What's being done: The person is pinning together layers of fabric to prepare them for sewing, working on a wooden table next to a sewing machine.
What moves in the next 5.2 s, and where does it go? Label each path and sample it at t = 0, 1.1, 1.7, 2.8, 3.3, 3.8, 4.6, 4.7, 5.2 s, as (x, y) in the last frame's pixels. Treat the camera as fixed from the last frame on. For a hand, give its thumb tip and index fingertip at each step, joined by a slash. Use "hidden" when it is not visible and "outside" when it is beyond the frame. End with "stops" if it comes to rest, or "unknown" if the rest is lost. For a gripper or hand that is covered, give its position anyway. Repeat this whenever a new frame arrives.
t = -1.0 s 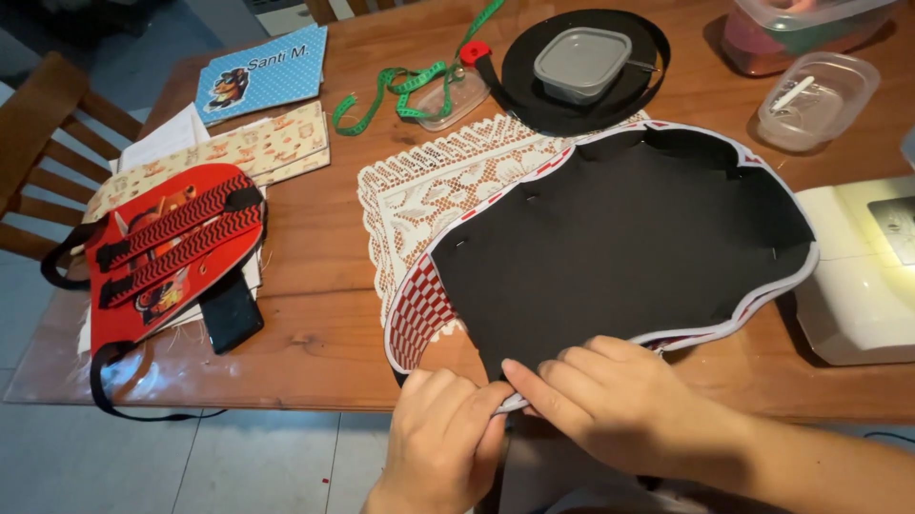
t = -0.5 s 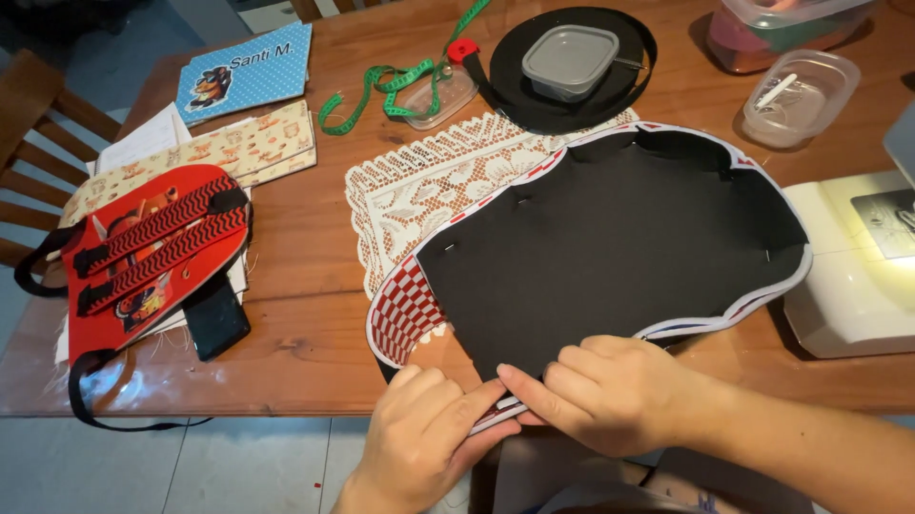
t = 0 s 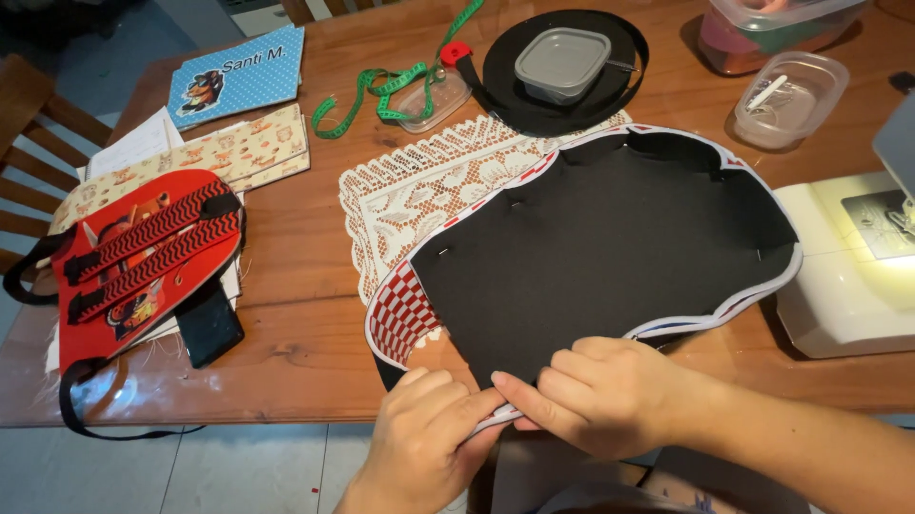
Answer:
black fabric bag with checkered lining and white trim: (583, 260) (574, 265) (573, 262) (568, 255) (549, 262) (557, 269) (569, 261) stops
left hand: (502, 420)/(502, 397) (501, 409)/(513, 398) (500, 424)/(507, 393) (503, 395)/(510, 383) (490, 387)/(494, 381) (497, 393)/(490, 383) (504, 394)/(498, 388) (504, 394)/(498, 389) (513, 406)/(511, 396)
right hand: (526, 411)/(499, 378) (537, 403)/(556, 396) (535, 405)/(555, 401) (557, 411)/(559, 397) unknown

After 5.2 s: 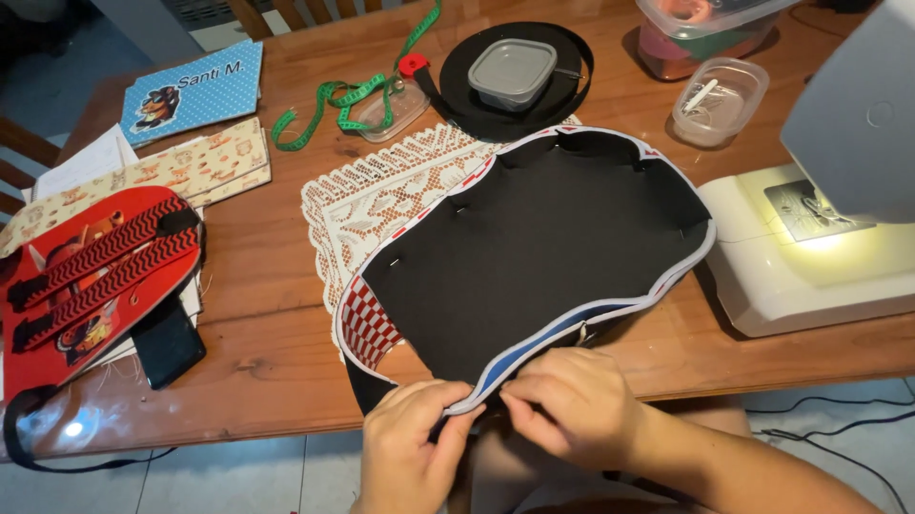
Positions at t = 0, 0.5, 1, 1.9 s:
black fabric bag with checkered lining and white trim: (523, 263) (523, 259) (524, 252) (568, 247)
left hand: (474, 404)/(473, 394) (476, 401)/(478, 391) (497, 384)/(497, 374) (389, 350)/(440, 341)
right hand: (508, 395)/(510, 390) (514, 378)/(519, 378) (523, 377)/(523, 372) (672, 371)/(632, 371)

